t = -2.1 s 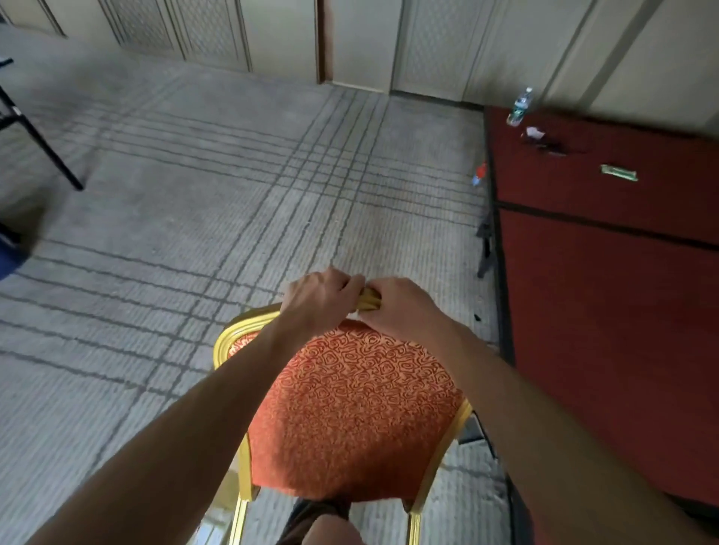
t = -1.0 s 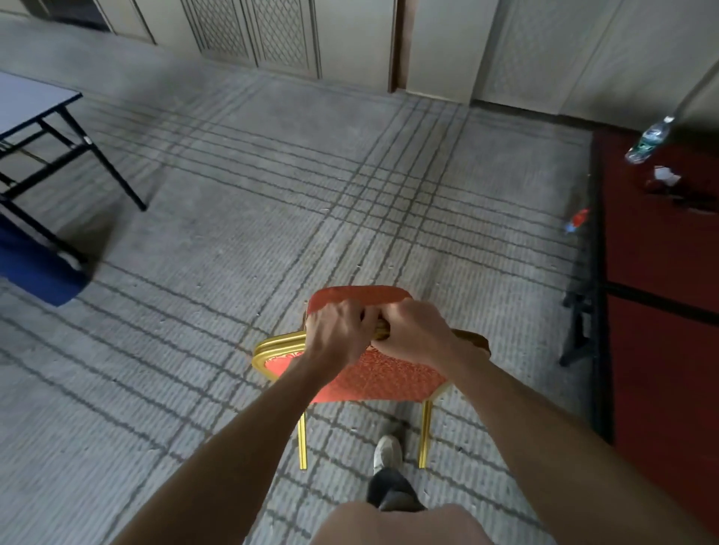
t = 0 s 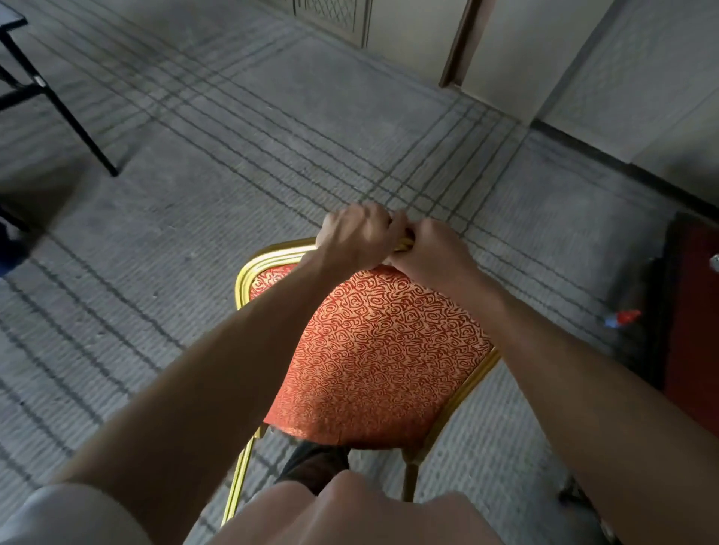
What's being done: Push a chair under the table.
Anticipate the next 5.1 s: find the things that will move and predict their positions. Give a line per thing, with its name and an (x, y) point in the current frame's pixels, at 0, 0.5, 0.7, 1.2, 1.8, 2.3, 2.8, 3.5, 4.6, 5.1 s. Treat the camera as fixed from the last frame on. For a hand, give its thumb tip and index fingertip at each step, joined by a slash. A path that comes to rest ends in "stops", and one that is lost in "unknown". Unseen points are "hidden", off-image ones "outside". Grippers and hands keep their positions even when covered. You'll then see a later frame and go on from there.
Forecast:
orange chair with gold frame: (365, 360) (349, 193) (346, 150) (347, 84) (340, 25) outside outside outside outside outside
left hand: (401, 211)/(382, 226) (365, 65)/(345, 97) (360, 41)/(336, 89) (362, 24)/(356, 51) outside outside outside outside outside outside
right hand: (380, 248)/(398, 249) (349, 105)/(371, 107) (345, 90)/(356, 90) (356, 56)/(368, 61) outside outside outside outside outside outside

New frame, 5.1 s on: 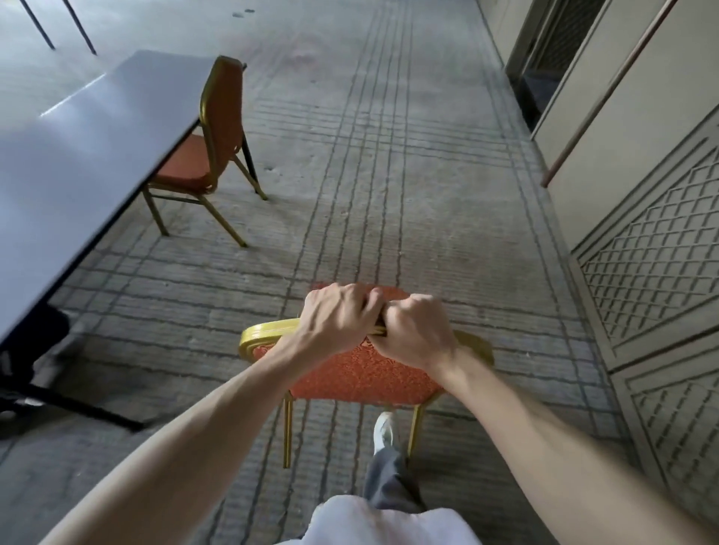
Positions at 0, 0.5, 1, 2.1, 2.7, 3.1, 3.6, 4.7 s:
orange chair with gold frame: (359, 365) (387, 262) (380, 198) (299, 125) (293, 118) (279, 114) (240, 102) (213, 94)
left hand: (380, 289)/(360, 307) (379, 193)/(367, 218) (380, 128)/(362, 147) (278, 86)/(279, 115) (266, 93)/(279, 112) (239, 88)/(257, 104) (187, 70)/(206, 89) (174, 58)/(189, 84)
right hand: (371, 320)/(387, 326) (378, 219)/(376, 218) (375, 149)/(383, 157) (290, 111)/(293, 106) (282, 113)/(279, 115) (256, 104)/(253, 107) (209, 85)/(212, 86) (194, 80)/(196, 74)

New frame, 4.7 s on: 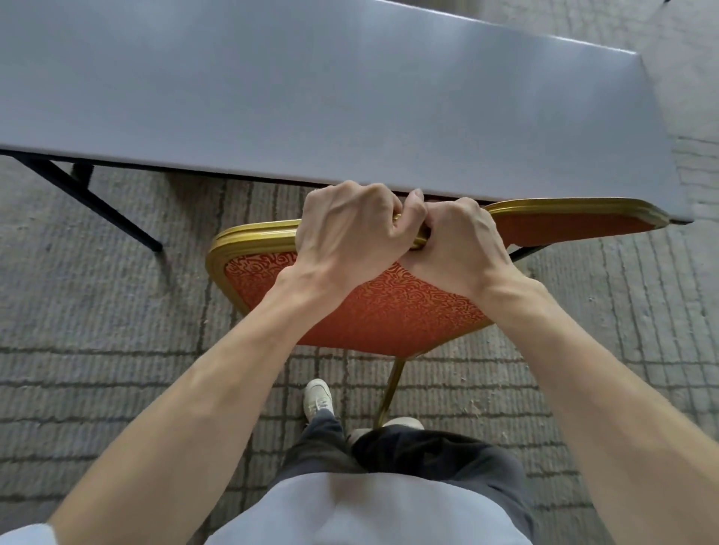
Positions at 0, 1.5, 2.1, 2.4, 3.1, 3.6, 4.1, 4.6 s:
orange chair with gold frame: (365, 298) (366, 199) (369, 191) (367, 180) (381, 180) (395, 175) (399, 174) (353, 168)
left hand: (415, 187)/(376, 237) (378, 139)/(355, 174) (386, 147)/(367, 181) (367, 140)/(350, 174) (389, 153)/(372, 181) (389, 153)/(373, 176) (384, 145)/(370, 167) (207, 79)/(206, 109)
right hand: (400, 240)/(413, 242) (376, 175)/(387, 184) (380, 177)/(393, 184) (368, 177)/(382, 174) (388, 190)/(387, 181) (395, 179)/(402, 180) (387, 162)/(386, 164) (229, 98)/(230, 105)

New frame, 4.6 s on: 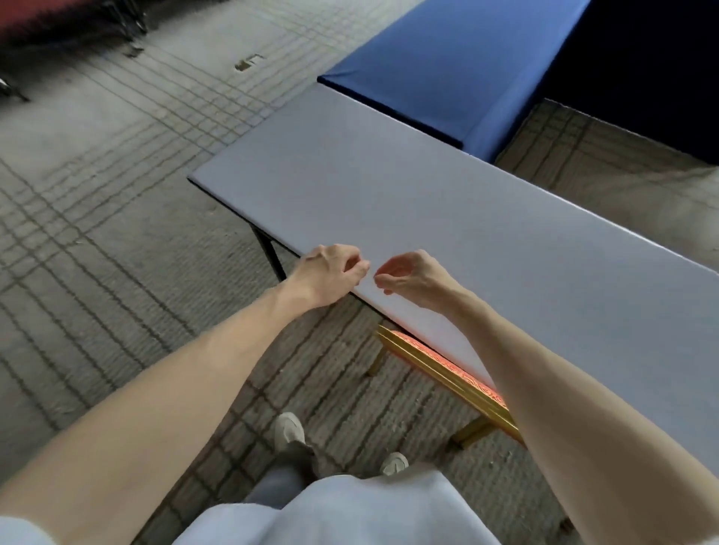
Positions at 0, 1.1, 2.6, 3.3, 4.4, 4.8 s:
left hand: (366, 261)/(355, 276) outside outside outside outside outside
right hand: (376, 277)/(374, 279) outside outside outside outside outside

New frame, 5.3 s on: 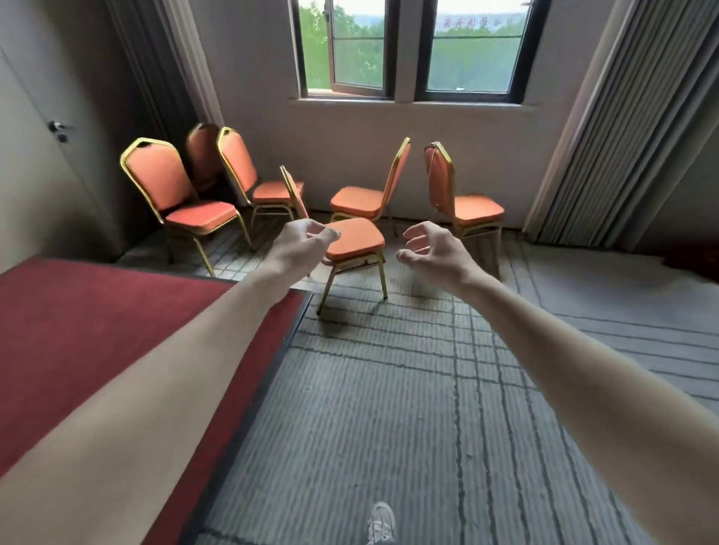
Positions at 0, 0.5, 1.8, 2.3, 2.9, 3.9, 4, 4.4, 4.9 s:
orange chair with gold frame: (342, 239) (342, 239) (322, 235) (333, 233) (350, 225) (372, 228) (371, 229) (372, 229) (397, 236)
left hand: (338, 228)/(337, 236) (322, 155)/(319, 161) (280, 163)/(281, 167) (297, 143)/(297, 148) (341, 133)/(338, 142) (367, 129)/(358, 134) (367, 129)/(358, 134) (371, 128)/(363, 133) (405, 131)/(400, 136)
right hand: (397, 252)/(402, 236) (355, 165)/(358, 161) (280, 165)/(283, 170) (300, 157)/(300, 164) (329, 140)/(329, 145) (361, 137)/(364, 140) (361, 137)/(364, 140) (366, 137)/(369, 140) (398, 140)/(400, 143)

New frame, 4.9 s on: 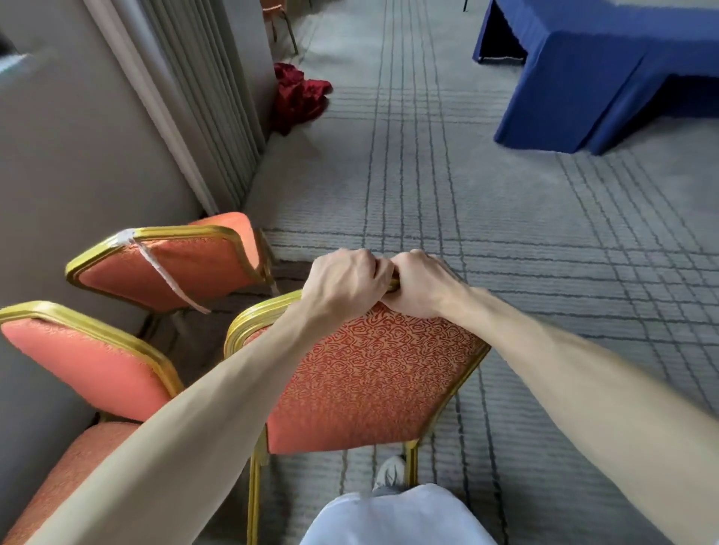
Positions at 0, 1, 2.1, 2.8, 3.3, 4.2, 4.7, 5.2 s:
orange chair with gold frame: (359, 376) (557, 311) outside outside outside outside outside outside
left hand: (386, 254)/(359, 281) (624, 292)/(594, 299) outside outside outside outside outside outside
right hand: (378, 290)/(387, 286) (585, 303)/(597, 321) outside outside outside outside outside outside

